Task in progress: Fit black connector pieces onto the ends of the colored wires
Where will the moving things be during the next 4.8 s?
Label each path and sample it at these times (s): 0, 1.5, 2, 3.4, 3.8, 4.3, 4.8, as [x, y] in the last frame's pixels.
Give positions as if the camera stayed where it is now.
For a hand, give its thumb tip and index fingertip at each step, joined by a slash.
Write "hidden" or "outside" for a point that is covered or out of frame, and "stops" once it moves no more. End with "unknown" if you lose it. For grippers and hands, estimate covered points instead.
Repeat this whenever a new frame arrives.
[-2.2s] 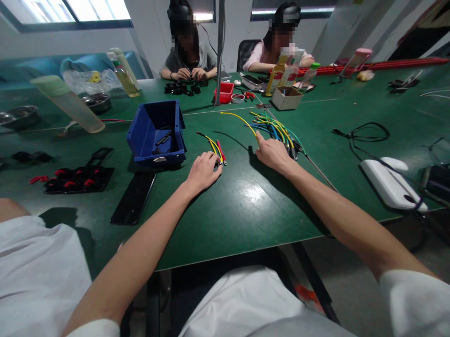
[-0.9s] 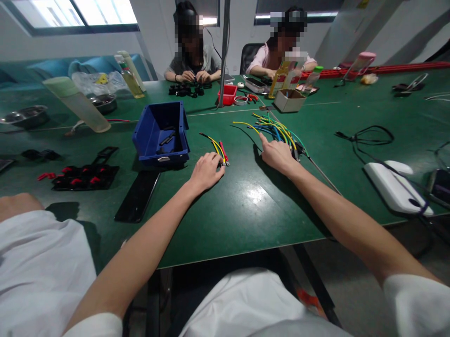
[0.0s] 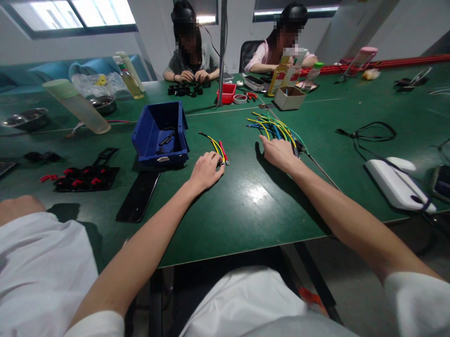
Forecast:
short yellow wire: [214, 146] [214, 146] [209, 145] [241, 143] stops
left hand: [223, 166]/[222, 165] [214, 159]/[217, 157] [206, 155]/[210, 153] [176, 142]/[176, 136] [176, 146]/[175, 151] [176, 144]/[176, 149] [165, 132]/[171, 137]
right hand: [268, 149]/[261, 136] [260, 141]/[264, 136] [245, 145]/[245, 142] [236, 144]/[237, 146] stops

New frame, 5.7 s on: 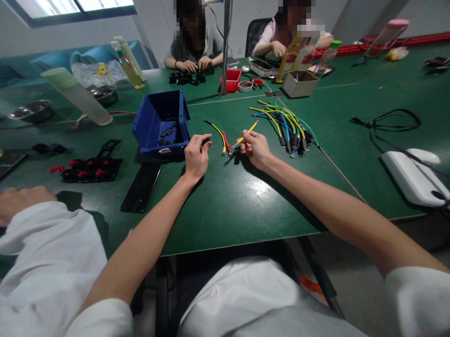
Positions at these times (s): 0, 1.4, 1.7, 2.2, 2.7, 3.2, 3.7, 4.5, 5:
black connector sleeve: [206, 141] [210, 146] [211, 145] [213, 145] [214, 146] [216, 146] [217, 147] stops
left hand: [211, 141]/[212, 138] [217, 149]/[217, 144] [215, 148]/[217, 144] [217, 149]/[218, 145] [218, 149]/[219, 146] [219, 150]/[219, 146] [219, 151]/[220, 147] [221, 151]/[222, 147] [222, 154]/[224, 147]
right hand: [242, 131]/[244, 136] [241, 132]/[248, 134] [240, 134]/[247, 135] [239, 135]/[246, 135] [237, 136]/[244, 136] [235, 138]/[242, 137] stops

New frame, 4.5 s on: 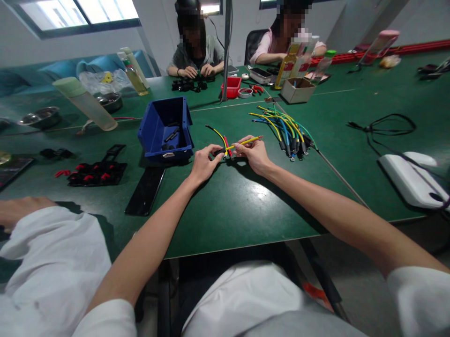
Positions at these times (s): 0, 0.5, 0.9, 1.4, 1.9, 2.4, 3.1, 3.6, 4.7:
left hand: [223, 155]/[223, 151] [224, 158]/[226, 151] [218, 164]/[229, 152] [219, 167]/[230, 155] [221, 169]/[233, 156] [221, 169]/[233, 156] [222, 169]/[234, 156] [224, 168]/[234, 156] [226, 166]/[231, 154]

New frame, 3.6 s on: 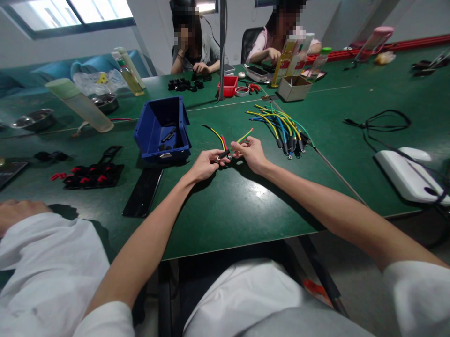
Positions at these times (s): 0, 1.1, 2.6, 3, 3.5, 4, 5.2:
short yellow wire: [240, 140] [241, 140] [236, 135] [243, 132] [256, 127] [261, 120] [278, 116]
black connector sleeve: [224, 154] [225, 154] [230, 153] [237, 152] [251, 144] [259, 139] hidden
left hand: [221, 167]/[231, 155] [224, 165]/[228, 153] [230, 156]/[229, 159] [224, 154]/[225, 154] [181, 139]/[180, 135] [180, 141]/[176, 147] [180, 141]/[179, 144]
right hand: [231, 143]/[237, 146] [232, 141]/[237, 143] [227, 152]/[226, 143] [237, 146]/[236, 135] [250, 141]/[250, 126] [258, 136]/[257, 122] [282, 131]/[281, 120]

